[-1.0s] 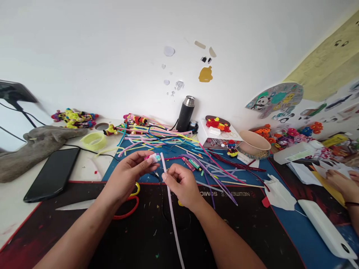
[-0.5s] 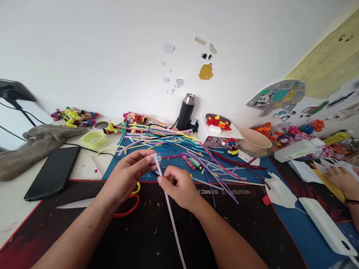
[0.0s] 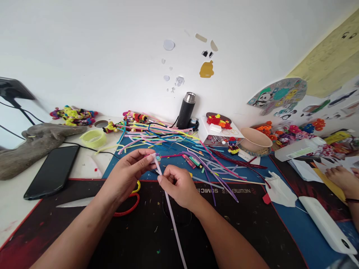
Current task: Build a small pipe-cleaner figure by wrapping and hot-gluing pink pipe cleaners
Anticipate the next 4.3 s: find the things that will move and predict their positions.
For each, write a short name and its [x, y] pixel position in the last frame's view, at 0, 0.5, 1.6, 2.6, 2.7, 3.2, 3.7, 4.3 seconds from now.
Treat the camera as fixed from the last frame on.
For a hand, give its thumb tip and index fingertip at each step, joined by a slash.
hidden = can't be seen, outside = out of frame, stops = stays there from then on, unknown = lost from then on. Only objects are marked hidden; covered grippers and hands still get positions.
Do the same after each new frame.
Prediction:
small magenta and pink pipe-cleaner figure: [157, 158] [157, 159] [159, 163] [155, 168] [156, 168] [156, 166] [156, 168] [156, 170]
long pale pink pipe cleaner: [171, 213] [170, 214] [177, 216] [189, 217] [189, 217] [188, 218] [190, 216] [193, 212]
left hand: [156, 156]/[155, 152] [156, 156]/[154, 154] [160, 160]/[155, 157] [156, 164]/[154, 158] [155, 163]/[155, 158] [159, 162]/[153, 157] [157, 164]/[154, 159] [157, 165]/[156, 159]
right hand: [158, 178]/[167, 184] [157, 180]/[167, 186] [156, 172]/[162, 179] [158, 170]/[163, 178] [158, 170]/[164, 178] [158, 172]/[163, 180] [160, 170]/[165, 178] [159, 170]/[162, 169]

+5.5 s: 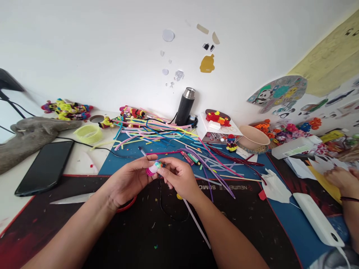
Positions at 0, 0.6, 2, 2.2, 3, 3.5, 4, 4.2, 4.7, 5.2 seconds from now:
small magenta and pink pipe-cleaner figure: [154, 169] [153, 168] [159, 162] [158, 163] [152, 159] [152, 158] [153, 158] [155, 159] [157, 162] [155, 159]
left hand: [155, 163]/[155, 155] [156, 160]/[157, 156] [158, 166]/[158, 159] [160, 167]/[158, 161] [162, 160]/[154, 156] [164, 159]/[155, 156] [162, 160]/[156, 158] [162, 161]/[158, 160] [162, 162]/[158, 165] [162, 161]/[159, 161]
right hand: [157, 169]/[156, 164] [158, 168]/[156, 164] [163, 161]/[162, 160] [162, 162]/[162, 162] [163, 161]/[165, 169] [161, 162]/[164, 170] [161, 162]/[163, 170] [161, 162]/[164, 170] [161, 162]/[165, 169] [163, 161]/[166, 167]

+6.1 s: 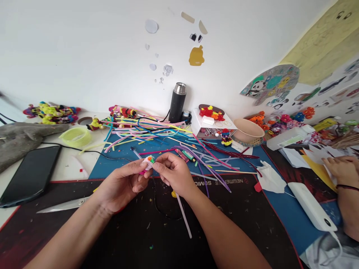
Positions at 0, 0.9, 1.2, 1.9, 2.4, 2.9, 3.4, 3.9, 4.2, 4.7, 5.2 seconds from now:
left hand: [150, 163]/[148, 171] [155, 159]/[154, 157] [160, 169]/[154, 156] [156, 161]/[148, 154] [156, 160]/[149, 154] [153, 160]/[149, 156] [151, 162]/[149, 156] [151, 162]/[152, 160] [152, 162]/[155, 160] [155, 163]/[161, 156] [159, 167]/[155, 156]
right hand: [151, 163]/[156, 165] [152, 162]/[156, 162] [156, 159]/[158, 160] [152, 160]/[155, 163] [154, 159]/[158, 165] [155, 159]/[158, 166] [153, 160]/[158, 166] [154, 159]/[159, 166] stops

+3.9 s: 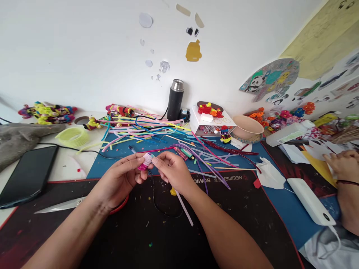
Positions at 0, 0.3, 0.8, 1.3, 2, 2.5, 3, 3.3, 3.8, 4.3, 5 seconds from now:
left hand: [148, 160]/[149, 158] [149, 160]/[152, 158] [152, 162]/[159, 154] [156, 165]/[152, 155] [154, 161]/[148, 154] [154, 160]/[149, 155] [152, 159]/[150, 157] [152, 161]/[152, 159] [153, 158]/[159, 160] [153, 158]/[153, 163] [156, 165]/[153, 157]

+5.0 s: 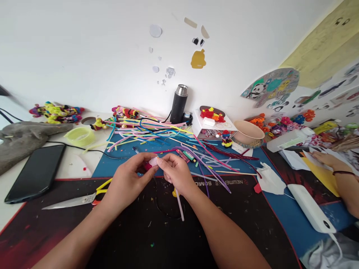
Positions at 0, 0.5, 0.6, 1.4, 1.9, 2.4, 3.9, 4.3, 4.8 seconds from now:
small magenta and pink pipe-cleaner figure: [152, 163] [149, 160] [148, 159] [149, 160] [151, 163] [153, 164] [146, 159] [146, 158] [149, 158]
left hand: [160, 166]/[157, 159] [158, 160]/[153, 156] [157, 159]/[152, 156] [155, 158]/[153, 156] [156, 161]/[155, 159] [157, 161]/[162, 158] [157, 163]/[150, 155] [157, 159]/[151, 155] [156, 160]/[154, 158]

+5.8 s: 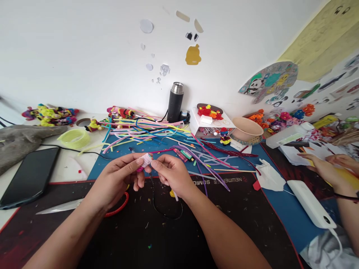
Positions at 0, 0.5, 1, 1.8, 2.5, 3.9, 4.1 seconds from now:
long pale pink pipe cleaner: [176, 197] [176, 196] [176, 195] [174, 193] [174, 192] [151, 163] [149, 161]
left hand: [148, 160]/[150, 161] [147, 159]/[149, 160] [147, 159]/[154, 169] [151, 159]/[152, 157] [154, 167]/[148, 156] [153, 158]/[147, 155] [151, 159]/[146, 155]
right hand: [151, 161]/[155, 168] [151, 161]/[155, 168] [152, 160]/[151, 164] [153, 159]/[149, 163] [155, 157]/[151, 160] [151, 161]/[150, 169] [148, 163]/[148, 171]

